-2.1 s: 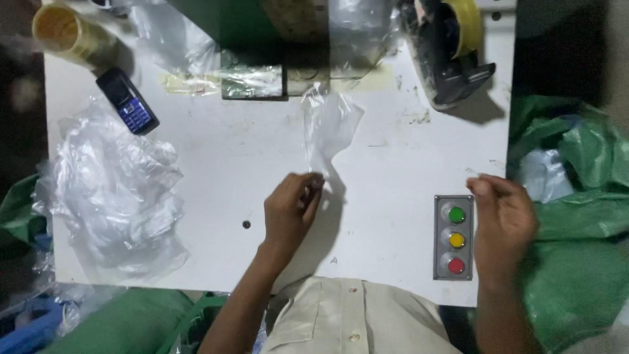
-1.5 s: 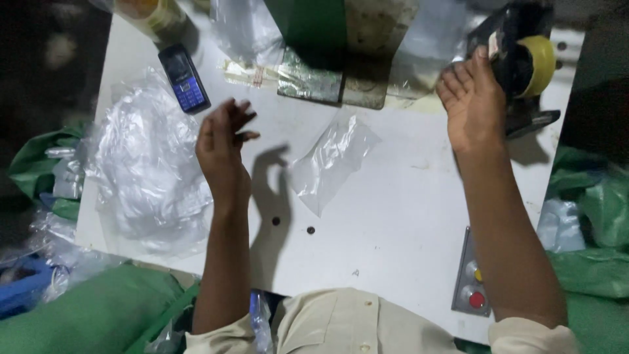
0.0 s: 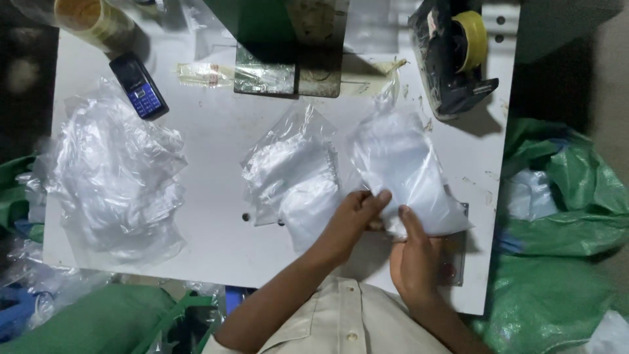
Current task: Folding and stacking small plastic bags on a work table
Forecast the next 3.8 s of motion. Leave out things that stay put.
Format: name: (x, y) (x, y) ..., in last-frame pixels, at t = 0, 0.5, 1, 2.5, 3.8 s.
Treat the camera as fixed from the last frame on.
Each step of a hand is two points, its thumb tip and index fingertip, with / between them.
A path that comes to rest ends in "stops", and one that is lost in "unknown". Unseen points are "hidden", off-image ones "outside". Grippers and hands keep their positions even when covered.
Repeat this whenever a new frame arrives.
stack of clear plastic bags: (408, 177) (395, 297) (378, 314) (332, 232) (358, 212)
single clear plastic bag: hidden (428, 94) (383, 86) hidden hidden
left hand: (389, 194)/(377, 209) (364, 282)/(364, 278) (347, 302)/(357, 295) (327, 250)/(330, 252) (214, 207)/(195, 198)
right hand: (403, 209)/(426, 186) (430, 155)/(443, 141) (406, 135)/(424, 115) (342, 253)/(351, 233) (355, 225)/(369, 198)

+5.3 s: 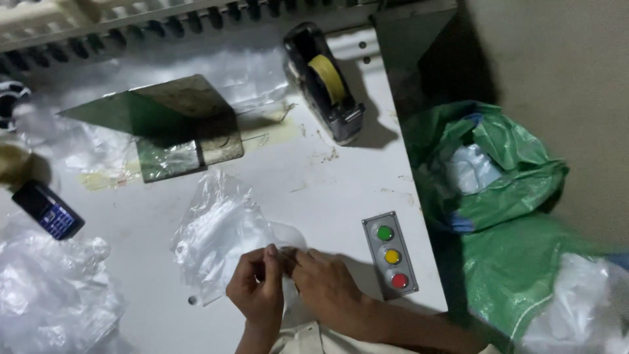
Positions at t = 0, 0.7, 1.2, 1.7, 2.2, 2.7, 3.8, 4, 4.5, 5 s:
stack of clear plastic bags: (287, 258) (328, 227) (325, 223) (324, 227) (320, 287) (319, 284) (272, 225) (277, 225) (315, 230) (316, 209)
left hand: (269, 249)/(272, 255) (334, 241)/(322, 229) (313, 242)/(310, 226) (300, 243)/(301, 229) (304, 267)/(299, 266) (288, 262)/(294, 264) (283, 241)/(284, 246) (289, 245)/(292, 251) (290, 251)/(284, 251) (194, 301)/(194, 304)
right hand: (296, 275)/(280, 260) (353, 217)/(344, 208) (335, 239)/(334, 224) (327, 305)/(322, 278) (323, 275)/(323, 266) (319, 264)/(319, 256) (363, 126)/(373, 128) (346, 172)/(352, 183) (327, 231)/(336, 210) (309, 222)/(317, 205)

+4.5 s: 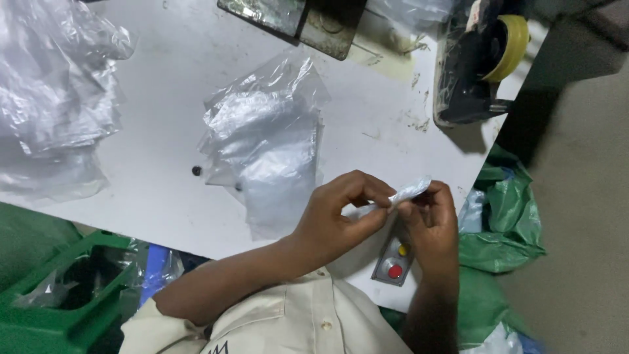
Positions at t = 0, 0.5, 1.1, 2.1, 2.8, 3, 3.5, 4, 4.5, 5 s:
stack of clear plastic bags: (395, 197) (401, 176) (407, 178) stops
stack of clear plastic bags: (265, 143) (265, 143) (276, 151) (313, 247) (308, 259) (313, 240) (308, 201) (347, 198) (368, 195) (417, 199)
single clear plastic bag: hidden hidden hidden hidden hidden hidden hidden hidden (217, 151) (263, 164)
left hand: (390, 209)/(383, 205) (239, 188)/(235, 189) (238, 173)/(195, 152) (266, 257)/(270, 239) (263, 295)/(270, 214) (282, 255)/(274, 242) (268, 209)/(277, 196) (56, 68)/(42, 69) (260, 187)/(254, 180) (222, 153)/(192, 132)
right hand: (400, 205)/(413, 189) (392, 185)/(408, 174) (307, 193)/(333, 170) (320, 302)/(327, 230) (334, 256)/(316, 266) (357, 245)/(316, 222) (300, 244)/(308, 179) (326, 204)/(329, 182) (343, 199)/(358, 175) (387, 203)/(404, 175)

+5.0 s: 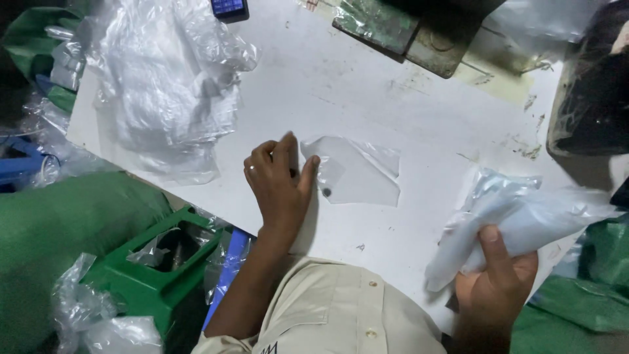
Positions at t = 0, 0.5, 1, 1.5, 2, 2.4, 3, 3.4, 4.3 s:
stack of clear plastic bags: (516, 228) (397, 216) (402, 220) (425, 234) (350, 217) (362, 202) (383, 159) (377, 157) (353, 230)
single clear plastic bag: (356, 170) (356, 170) (356, 185) (314, 128) (371, 238) (373, 164) hidden hidden hidden
left hand: (314, 159)/(291, 138) (288, 156)/(285, 150) (331, 172)/(332, 175) (306, 167)/(282, 170) (367, 176)/(367, 187) (397, 191)/(390, 188) (404, 196)/(403, 182) (373, 184)/(383, 151) (367, 214)/(375, 193)
right hand: (486, 230)/(506, 201) (392, 215)/(392, 204) (400, 218)/(400, 205) (414, 234)/(418, 202) (385, 240)/(380, 196) (395, 204)/(404, 185) (464, 193)/(464, 171) (404, 171)/(413, 160) (381, 222)/(401, 180)

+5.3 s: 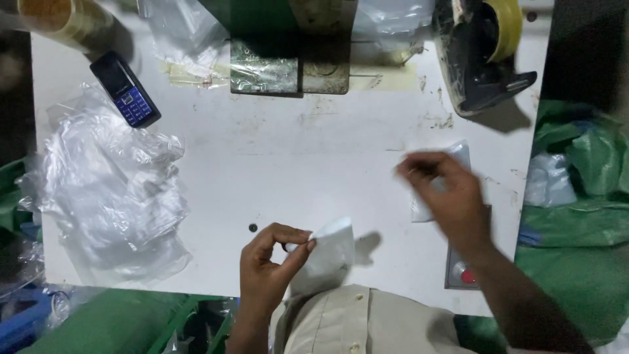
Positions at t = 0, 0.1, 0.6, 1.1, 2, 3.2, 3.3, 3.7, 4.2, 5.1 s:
stack of clear plastic bags: (324, 256) (331, 219) (363, 199) (409, 183) (357, 184) stops
stack of clear plastic bags: hidden hidden (407, 16) (407, 16) outside (499, 214) (499, 223) (392, 239) (357, 306) (289, 279)
stack of clear plastic bags: hidden hidden (190, 19) (190, 19) (187, 10) (275, 175) stops
left hand: (311, 243)/(306, 242) (314, 240)/(308, 244) (374, 220)/(372, 225) (398, 206)/(393, 208) (202, 9)/(186, 31) (432, 211)/(456, 197) (422, 207)/(435, 199) (380, 233)/(366, 243) (339, 312)/(314, 336) (308, 273)/(307, 302)
right hand: (404, 176)/(407, 162) (508, 90)/(532, 88) (524, 107)/(536, 110) (410, 187)/(429, 193) outside (451, 224)/(448, 217) (471, 221)/(467, 185) (428, 223)/(400, 194) (391, 275)/(380, 241) (327, 282)/(329, 262)

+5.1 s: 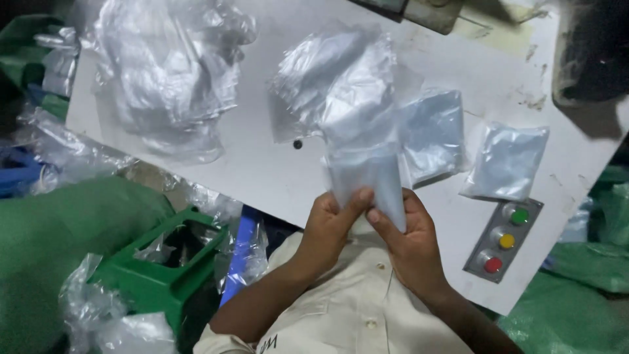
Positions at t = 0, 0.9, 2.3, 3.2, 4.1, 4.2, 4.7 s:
stack of clear plastic bags: (367, 179) (460, 147) (430, 210) (347, 213) (412, 219) stops
stack of clear plastic bags: (336, 87) (336, 87) (336, 87) (336, 87) (336, 87) (348, 100) (343, 123)
crumpled clear plastic bag: hidden (230, 52) (254, 46) stops
single clear plastic bag: hidden hidden (323, 200) (338, 202) hidden hidden hidden
left hand: (368, 191)/(355, 221) (225, 96)/(217, 100) (312, 206)/(315, 184) (354, 217)/(350, 222) (314, 92)/(254, 78) (325, 83)/(270, 74) (322, 151)/(300, 151)
right hand: (373, 213)/(378, 196) (451, 149)/(461, 129) (420, 215)/(436, 191) (365, 246)/(356, 229) (452, 179)/(453, 167) (416, 132)/(421, 111) (524, 109)/(522, 110)

